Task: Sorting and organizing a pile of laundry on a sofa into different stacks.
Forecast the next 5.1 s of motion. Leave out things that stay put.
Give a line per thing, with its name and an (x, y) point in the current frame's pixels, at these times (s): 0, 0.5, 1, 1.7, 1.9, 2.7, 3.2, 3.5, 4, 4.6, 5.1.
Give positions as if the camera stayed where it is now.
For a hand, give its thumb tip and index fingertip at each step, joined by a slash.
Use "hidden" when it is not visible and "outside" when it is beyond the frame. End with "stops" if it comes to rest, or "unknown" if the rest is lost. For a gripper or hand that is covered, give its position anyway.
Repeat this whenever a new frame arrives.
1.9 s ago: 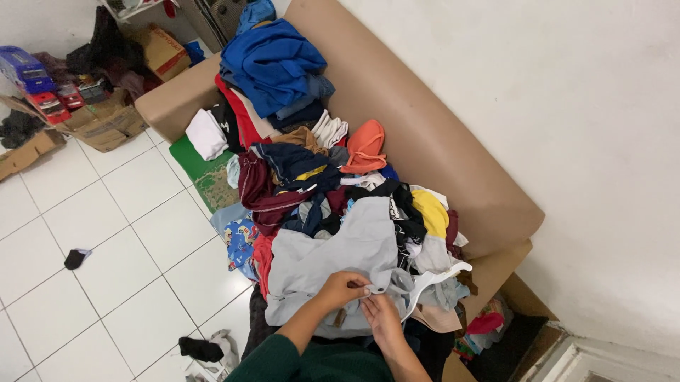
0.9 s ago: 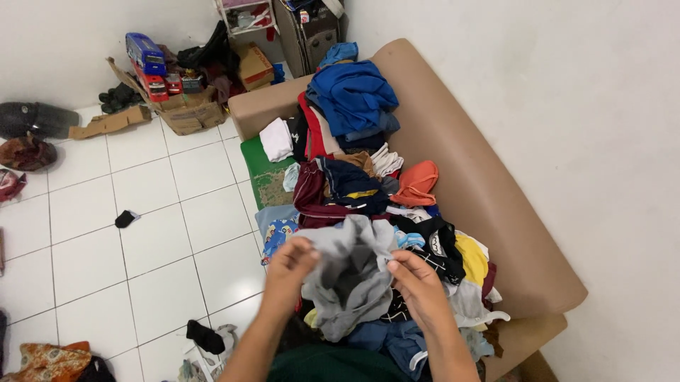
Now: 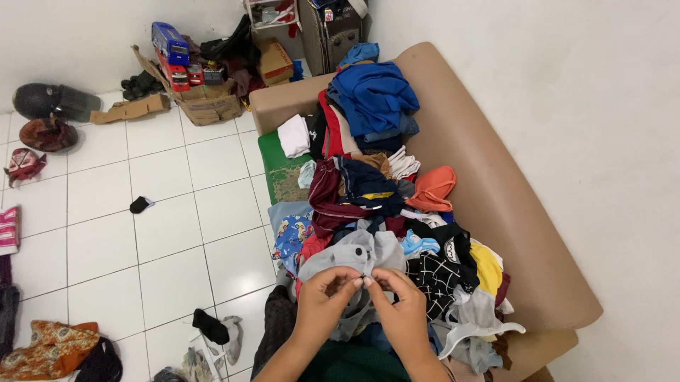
left hand: (358, 282)/(358, 277) (360, 274)/(360, 266) (363, 262)/(357, 253) (362, 285)/(358, 273) (360, 287)/(356, 277) (349, 283)/(350, 272) (358, 285)/(359, 273) (354, 280)/(355, 274) (356, 287)/(360, 282) (357, 290)/(359, 285) (355, 292)/(359, 288)
right hand: (368, 281)/(370, 273) (365, 276)/(365, 271) (382, 268)/(379, 266) (383, 268)/(386, 258) (374, 274)/(377, 265) (365, 277)/(371, 263) (371, 274)/(380, 266) (375, 276)/(380, 264) (361, 287)/(377, 267) (363, 292)/(375, 277) (364, 292)/(373, 269)

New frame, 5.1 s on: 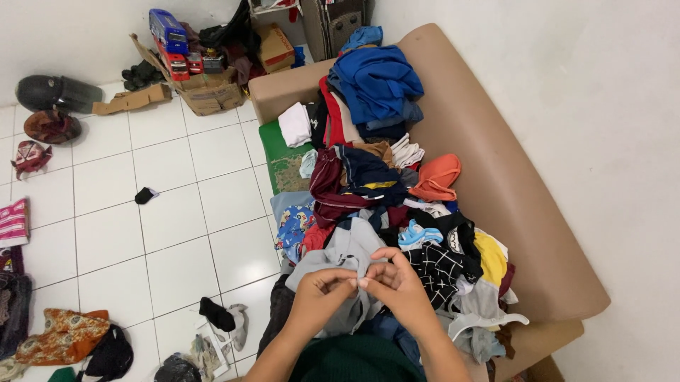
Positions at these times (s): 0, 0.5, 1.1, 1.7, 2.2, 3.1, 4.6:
gray button-up shirt: (342, 262) (344, 259) (340, 256) (363, 267) (347, 279) (351, 278) (351, 275)
left hand: (354, 281)/(358, 278) (348, 272)/(348, 271) (345, 259)/(338, 256) (342, 272)/(339, 266) (337, 265)/(337, 264) (351, 281)/(350, 279) (350, 282)/(351, 281)
right hand: (363, 282)/(372, 259) (356, 283)/(366, 274) (356, 286)/(362, 278) (392, 267)/(384, 256) (384, 273)/(389, 268) (371, 280)/(369, 282) (365, 287)/(361, 279)

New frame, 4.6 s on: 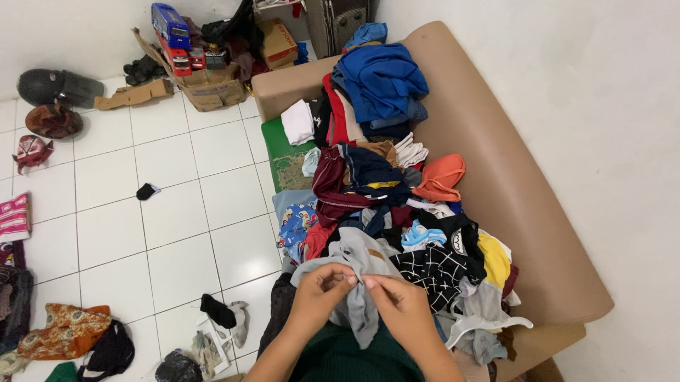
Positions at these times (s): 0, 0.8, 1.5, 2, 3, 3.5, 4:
gray button-up shirt: (355, 274) (354, 272) (325, 276) (336, 280) (315, 252) (305, 261) (404, 241)
left hand: (354, 281)/(355, 280) (348, 276)/(349, 274) (297, 277)/(296, 270) (305, 282)/(293, 236) (234, 223)/(228, 201) (218, 210)/(208, 186) (295, 246)/(291, 189)
right hand: (369, 286)/(365, 278) (358, 282)/(361, 275) (373, 274)/(349, 273) (363, 333)/(348, 263) (436, 292)/(439, 283) (446, 266)/(451, 267) (559, 308)/(558, 317)

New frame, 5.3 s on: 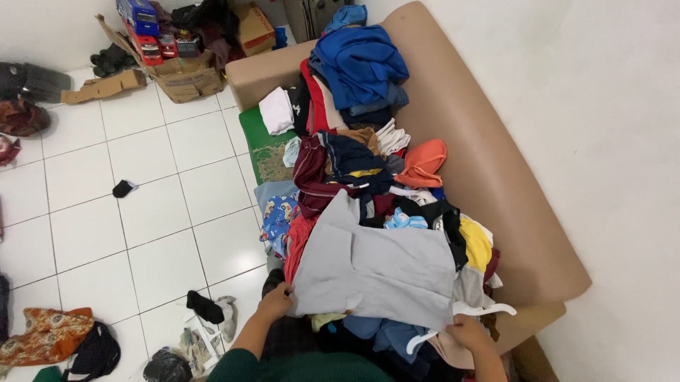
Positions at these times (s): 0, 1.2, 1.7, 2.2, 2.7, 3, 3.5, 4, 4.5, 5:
gray button-up shirt: (370, 268) (364, 271) (369, 286) (368, 278) (389, 280) (430, 286) (348, 281) (341, 285) (323, 250) (409, 283)
left hand: (296, 295)/(293, 285) (294, 230)/(298, 227) (304, 251)/(295, 255) (309, 240)/(288, 231) (328, 268)/(304, 255) (373, 294)/(377, 262) (323, 270)/(328, 274) (290, 279)/(295, 285) (278, 232)/(320, 230) (390, 248)/(398, 250)
right hand: (442, 325)/(453, 327) (442, 264)/(443, 258) (421, 291)/(443, 286) (418, 285)/(438, 288) (446, 286)/(458, 288) (489, 288)/(498, 275) (326, 306)/(326, 284) (352, 275)/(359, 256) (352, 310)/(354, 285) (439, 306)/(450, 281)

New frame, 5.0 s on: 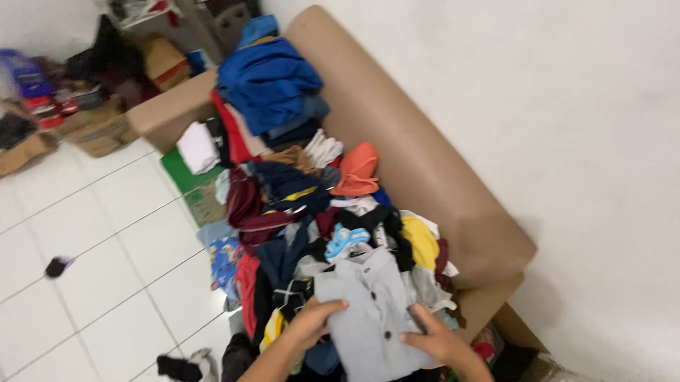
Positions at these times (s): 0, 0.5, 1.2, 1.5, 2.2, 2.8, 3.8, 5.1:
gray button-up shirt: (372, 316) (480, 212) (484, 222) stops
black garment with white grid pattern: (297, 297) (297, 297) (297, 297) (331, 294) (360, 218) (315, 200) stops
slate blue printed T-shirt: (322, 359) (322, 359) (322, 359) (322, 359) (322, 359) (299, 366) (240, 346) outside
left hand: (337, 294)/(350, 289) (459, 245)/(451, 237) (338, 289)/(348, 285) (294, 313)/(304, 305) (271, 347)/(286, 338) (255, 357)/(271, 350) (271, 305)/(268, 289) (274, 315)/(302, 314)
right hand: (405, 336)/(414, 302) (510, 230)/(525, 212) (445, 230)/(462, 217) (374, 282)/(381, 265) (491, 219)/(489, 201) (356, 318)/(354, 310) (318, 286)/(337, 245) (335, 297)/(324, 323)

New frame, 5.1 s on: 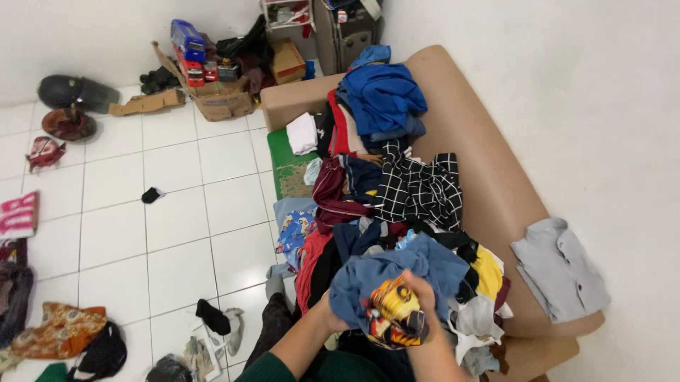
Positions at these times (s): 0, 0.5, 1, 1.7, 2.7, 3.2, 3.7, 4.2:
slate blue printed T-shirt: (395, 289) (427, 322) (404, 297) (392, 297) (358, 275) (401, 275) (412, 233) (441, 287)
left hand: (360, 263)/(381, 272) (371, 342)/(378, 328) (399, 251)/(409, 264) (395, 273)/(406, 268) (412, 274)/(419, 270) (356, 246)/(377, 229) (315, 197)/(315, 186) (319, 137)/(346, 136)
right hand: (410, 270)/(396, 288) (463, 282)/(453, 273) (456, 275)/(460, 268) (434, 321)/(432, 315) (409, 278)/(400, 274) (454, 270)/(439, 262) (540, 253)/(544, 239) (460, 371)/(460, 358)

